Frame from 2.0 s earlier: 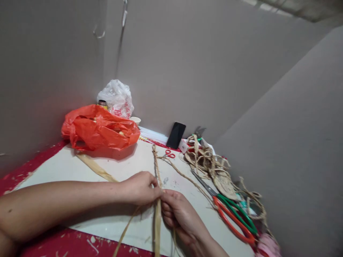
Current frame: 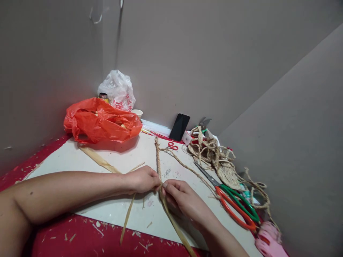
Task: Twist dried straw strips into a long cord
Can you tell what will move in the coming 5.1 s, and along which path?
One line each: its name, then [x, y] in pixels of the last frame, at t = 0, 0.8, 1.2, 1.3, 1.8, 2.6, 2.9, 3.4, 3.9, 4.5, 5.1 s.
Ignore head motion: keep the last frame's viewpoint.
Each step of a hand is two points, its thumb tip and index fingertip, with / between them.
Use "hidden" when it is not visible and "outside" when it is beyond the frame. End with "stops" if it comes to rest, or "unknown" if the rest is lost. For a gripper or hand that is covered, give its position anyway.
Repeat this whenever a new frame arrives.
braided straw cord with loose ends: [160, 180] [160, 176] [162, 173] [162, 172] [160, 177] [164, 178] [165, 176] [163, 177] [162, 179] [163, 180] [162, 175]
left hand: [161, 182]/[159, 190] [165, 183]/[161, 189] [172, 180]/[161, 188] [171, 182]/[160, 187] [157, 182]/[156, 188] [171, 211]/[163, 218] [164, 180]/[165, 185] [165, 181]/[162, 191] [162, 183]/[156, 188] [168, 187]/[158, 188] [169, 188]/[164, 193]
right hand: [163, 182]/[165, 196] [149, 225]/[151, 229] [164, 175]/[159, 178] [162, 176]/[160, 186] [159, 178]/[164, 193] [164, 181]/[167, 190] [165, 181]/[167, 189] [163, 183]/[163, 193] [165, 187]/[168, 199] [157, 208]/[165, 230] [160, 178]/[167, 192]

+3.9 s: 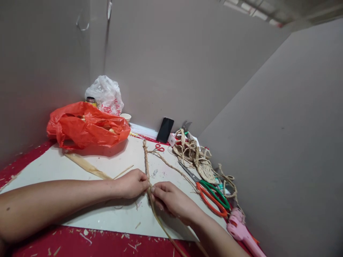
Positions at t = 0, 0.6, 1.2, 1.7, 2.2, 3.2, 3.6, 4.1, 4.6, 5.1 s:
left hand: [148, 185]/[144, 191] [154, 189]/[145, 190] [155, 189]/[150, 195] [152, 187]/[146, 191] [130, 163]/[126, 168] [151, 191]/[147, 189] [153, 188]/[150, 183] [151, 184]/[148, 186] [150, 185]/[150, 183] [153, 199]/[154, 193]
right hand: [151, 189]/[154, 200] [143, 210]/[152, 230] [147, 181]/[153, 194] [148, 180]/[156, 195] [154, 178]/[161, 193] [154, 178]/[161, 192] [154, 177]/[160, 192] [151, 178]/[157, 192] [147, 177]/[150, 194] [148, 183]/[155, 196]

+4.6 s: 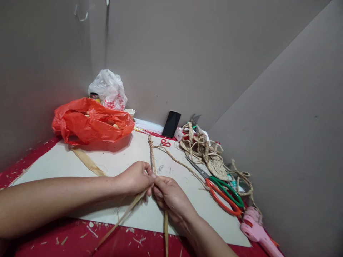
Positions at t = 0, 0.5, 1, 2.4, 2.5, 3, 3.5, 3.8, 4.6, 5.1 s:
braided straw cord with loose ends: [154, 173] [157, 177] [157, 179] [155, 176] stops
left hand: [155, 180]/[154, 178] [158, 195]/[158, 189] [156, 182]/[153, 188] [156, 182]/[153, 190] [156, 182]/[153, 191] [156, 181]/[153, 190] [154, 180]/[153, 187] [154, 180]/[153, 187] [159, 180]/[155, 190] [161, 179]/[156, 190]
right hand: [151, 172]/[154, 190] [152, 179]/[160, 192] [155, 182]/[159, 192] [162, 184]/[164, 193] [161, 183]/[168, 195] [164, 178]/[165, 183] [163, 200]/[169, 212] [154, 188]/[161, 195] [156, 181]/[161, 185] [157, 181]/[158, 185]

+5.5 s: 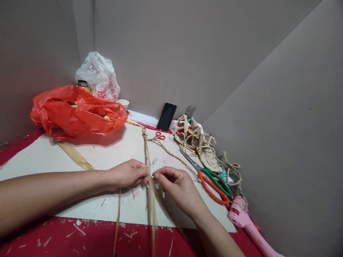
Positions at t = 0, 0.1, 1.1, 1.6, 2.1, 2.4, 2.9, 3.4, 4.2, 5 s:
left hand: [150, 174]/[147, 183] [149, 174]/[147, 182] [150, 175]/[146, 184] [148, 177]/[143, 184] [151, 180]/[146, 188] [152, 179]/[145, 183] [150, 179]/[142, 185] [142, 182]/[140, 190] [150, 187]/[150, 193] [143, 182]/[145, 190]
right hand: [155, 174]/[154, 181] [158, 172]/[159, 177] [154, 175]/[158, 186] [148, 180]/[147, 194] [148, 202]/[142, 198] [158, 195]/[160, 204] [144, 181]/[148, 188] [143, 177]/[149, 187] [143, 177]/[151, 186] [144, 181]/[146, 191]

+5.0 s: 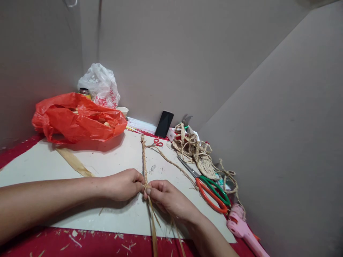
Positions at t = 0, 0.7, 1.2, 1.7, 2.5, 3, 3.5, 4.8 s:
wide dried straw strip: [77, 164] [77, 164] [77, 164] [77, 164] [77, 164] [77, 164] [77, 164] [124, 214]
left hand: [143, 189]/[145, 198] [143, 189]/[140, 195] [144, 190]/[139, 197] [152, 189]/[146, 195] [140, 188]/[140, 196] [134, 214]/[140, 204] [124, 253]/[111, 255] [150, 180]/[146, 176]
right hand: [144, 188]/[146, 199] [148, 189]/[151, 203] [141, 195]/[141, 209] [152, 204]/[152, 208] [143, 183]/[150, 198] [144, 184]/[155, 200] [149, 187]/[154, 195] [153, 183]/[152, 191]

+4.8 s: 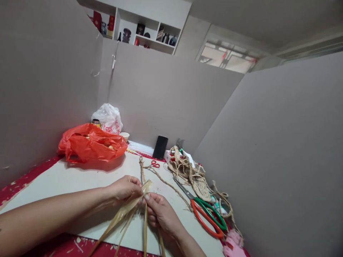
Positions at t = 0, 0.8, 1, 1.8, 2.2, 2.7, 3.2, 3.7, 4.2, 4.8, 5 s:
wide dried straw strip: [122, 213] [124, 215] [124, 215] [124, 196] [125, 194] [123, 220] [121, 213] [130, 201] [114, 202] [112, 199] [111, 202]
thin split straw strip: hidden hidden hidden [141, 173] [93, 155] [74, 166] [59, 175] stops
left hand: [144, 192]/[142, 190] [142, 203]/[138, 199] [142, 201]/[138, 200] [147, 178]/[143, 180] [115, 138]/[113, 139] [94, 164]/[89, 165] [149, 197]/[143, 199] [143, 189]/[139, 186] [144, 198]/[142, 197] [144, 200]/[145, 197] [142, 204]/[141, 202]
right hand: [146, 194]/[146, 204] [141, 195]/[136, 201] [141, 196]/[136, 200] [143, 195]/[141, 203] [143, 198]/[144, 208] [142, 199]/[144, 210] [140, 198]/[140, 208] [145, 194]/[145, 205] [147, 195]/[149, 203] [145, 196]/[148, 207] [143, 197]/[145, 209]

